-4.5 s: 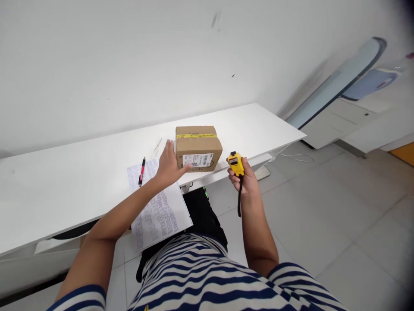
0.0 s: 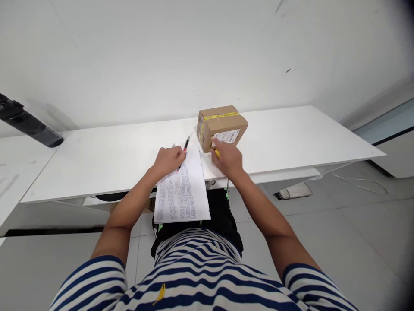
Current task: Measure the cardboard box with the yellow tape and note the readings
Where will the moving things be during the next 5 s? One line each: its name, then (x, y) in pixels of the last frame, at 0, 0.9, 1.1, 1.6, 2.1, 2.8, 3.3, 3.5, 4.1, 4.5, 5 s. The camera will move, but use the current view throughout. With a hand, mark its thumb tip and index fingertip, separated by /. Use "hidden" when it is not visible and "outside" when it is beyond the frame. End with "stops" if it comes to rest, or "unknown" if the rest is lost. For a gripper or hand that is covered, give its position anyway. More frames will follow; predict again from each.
red and black pen: (184, 149) (191, 148) (193, 146) (193, 148) (193, 148) (192, 148) (191, 148) (192, 149) (191, 149) (181, 151) (181, 151)
left hand: (184, 152)/(178, 160) (183, 147)/(181, 148) (184, 148)/(182, 148) (184, 148)/(182, 148) (184, 148)/(182, 148) (185, 147)/(182, 148) (185, 148)/(182, 148) (184, 148)/(181, 148) (183, 148)/(181, 148) (176, 145)/(176, 146) (209, 152)/(202, 157)
right hand: (214, 148)/(214, 139) (187, 146)/(195, 154) (189, 146)/(197, 154) (189, 148)/(195, 155) (190, 148)/(195, 154) (191, 147)/(198, 154) (192, 148)/(199, 153) (192, 148)/(199, 153) (191, 145)/(196, 154) (194, 152)/(190, 141) (214, 154)/(222, 149)

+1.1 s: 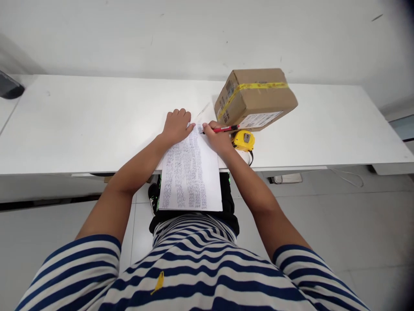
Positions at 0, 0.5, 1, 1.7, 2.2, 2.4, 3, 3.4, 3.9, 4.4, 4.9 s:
cardboard box with yellow tape: (254, 99) (254, 99) (254, 99) (254, 99) (254, 99) (254, 99) (254, 99) (254, 99) (254, 99) (260, 98) (279, 128)
yellow tape measure: (243, 140) (243, 140) (243, 140) (243, 140) (243, 140) (243, 140) (243, 140) (243, 140) (239, 137) (268, 154) (372, 174)
red and black pen: (220, 130) (219, 132) (220, 132) (219, 133) (220, 134) (222, 135) (223, 136) (209, 140) stops
left hand: (192, 125)/(189, 124) (192, 125)/(189, 124) (193, 125)/(189, 124) (195, 124)/(189, 124) (194, 124)/(189, 124) (193, 125)/(189, 124) (192, 125)/(188, 124) (183, 120)/(182, 121) (230, 137)/(217, 142) (253, 117)/(246, 84) (264, 146)/(267, 111)
right hand: (201, 124)/(210, 136) (201, 126)/(206, 136) (202, 126)/(208, 136) (203, 126)/(211, 135) (204, 126)/(213, 135) (205, 126)/(213, 135) (204, 123)/(209, 135) (207, 133)/(205, 117) (231, 138)/(239, 132) (266, 158)/(263, 146) (390, 187)/(365, 163)

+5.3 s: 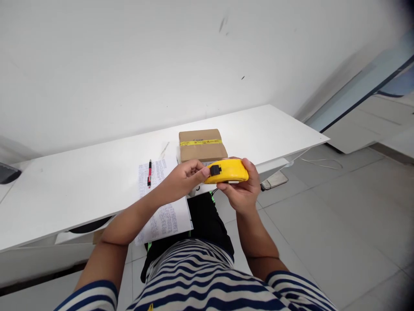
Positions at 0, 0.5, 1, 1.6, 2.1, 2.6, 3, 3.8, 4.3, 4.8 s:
yellow tape measure: (228, 171) (256, 134) (236, 137) stops
left hand: (212, 169)/(204, 178) (178, 137)/(169, 147) (188, 146)/(175, 154) (186, 146)/(175, 155) (187, 146)/(175, 155) (187, 147)/(175, 155) (187, 146)/(175, 156) (184, 145)/(177, 156) (182, 145)/(176, 156) (180, 146)/(176, 157)
right hand: (216, 186)/(234, 159) (249, 146)/(266, 120) (232, 145)/(237, 129) (233, 146)/(238, 131) stops

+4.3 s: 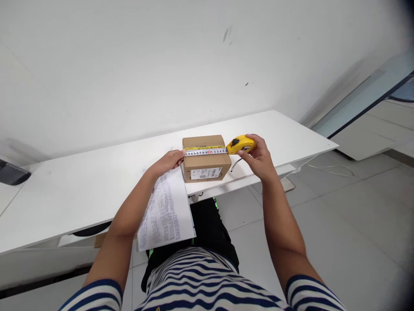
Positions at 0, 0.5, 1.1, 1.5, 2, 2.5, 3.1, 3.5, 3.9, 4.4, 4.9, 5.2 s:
yellow tape measure: (241, 144) (240, 144) (240, 144) (241, 145) (241, 145) (240, 144) (247, 162) (226, 195) (217, 183) (210, 178) (212, 171) (213, 172)
left hand: (186, 151)/(180, 161) (184, 151)/(180, 162) (183, 151)/(180, 161) (184, 151)/(182, 161) (185, 151)/(181, 158) (185, 152)/(181, 159) (172, 145)/(167, 151) (194, 124)/(188, 127) (207, 135)/(204, 135) (209, 137)/(198, 137) (209, 138)/(198, 137) (206, 133)/(196, 134)
right hand: (238, 153)/(244, 137) (238, 152)/(245, 136) (238, 153)/(245, 136) (238, 153)/(245, 136) (237, 153)/(244, 136) (237, 153)/(244, 136) (241, 172)/(253, 156) (216, 195)/(231, 197) (211, 185)/(219, 178) (206, 179)/(207, 173) (206, 170)/(208, 164) (207, 173)/(214, 165)

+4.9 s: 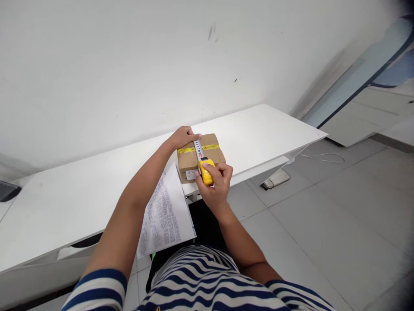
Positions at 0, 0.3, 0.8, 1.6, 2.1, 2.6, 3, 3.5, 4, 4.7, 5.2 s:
yellow tape measure: (207, 171) (208, 172) (234, 175) (247, 173) (214, 184) (262, 144) (239, 139) (238, 140) (181, 211) (126, 161) (132, 162)
left hand: (202, 138)/(191, 138) (199, 133)/(188, 135) (220, 145)/(221, 167) (194, 178)/(176, 157) (209, 184)/(192, 187) (172, 136)/(170, 143) (193, 144)/(183, 151) (190, 143)/(182, 151) (156, 203)/(157, 206) (127, 152)/(124, 160) (139, 154)/(133, 160)
right hand: (201, 171)/(202, 165) (202, 173)/(208, 165) (221, 180)/(244, 169) (239, 174)/(259, 169) (210, 191)/(217, 179) (263, 148)/(294, 126) (239, 149)/(242, 132) (233, 152)/(246, 130) (188, 209)/(185, 212) (157, 179)/(149, 175) (158, 175)/(156, 173)

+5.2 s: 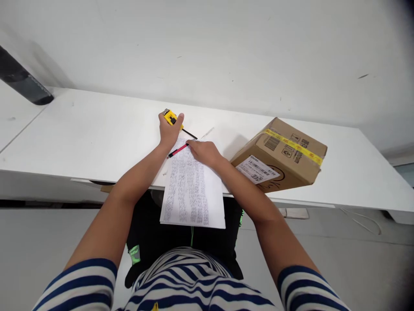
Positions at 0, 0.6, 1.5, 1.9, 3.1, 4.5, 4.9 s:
yellow tape measure: (171, 117) (177, 119) (190, 125) (189, 125) (190, 125) (203, 114) (376, 210)
red and black pen: (180, 149) (227, 145) (224, 140) (225, 139) (226, 139) (198, 146) (198, 146)
left hand: (183, 112)/(172, 116) (190, 119)/(177, 117) (196, 135)/(191, 119) (195, 134)/(190, 118) (195, 134)/(191, 117) (202, 90)/(196, 71) outside/(358, 175)
right hand: (192, 146)/(188, 143) (214, 138)/(215, 133) (207, 137)/(211, 147) (208, 136)/(210, 146) (209, 136)/(214, 145) (201, 142)/(222, 111) (315, 190)/(333, 173)

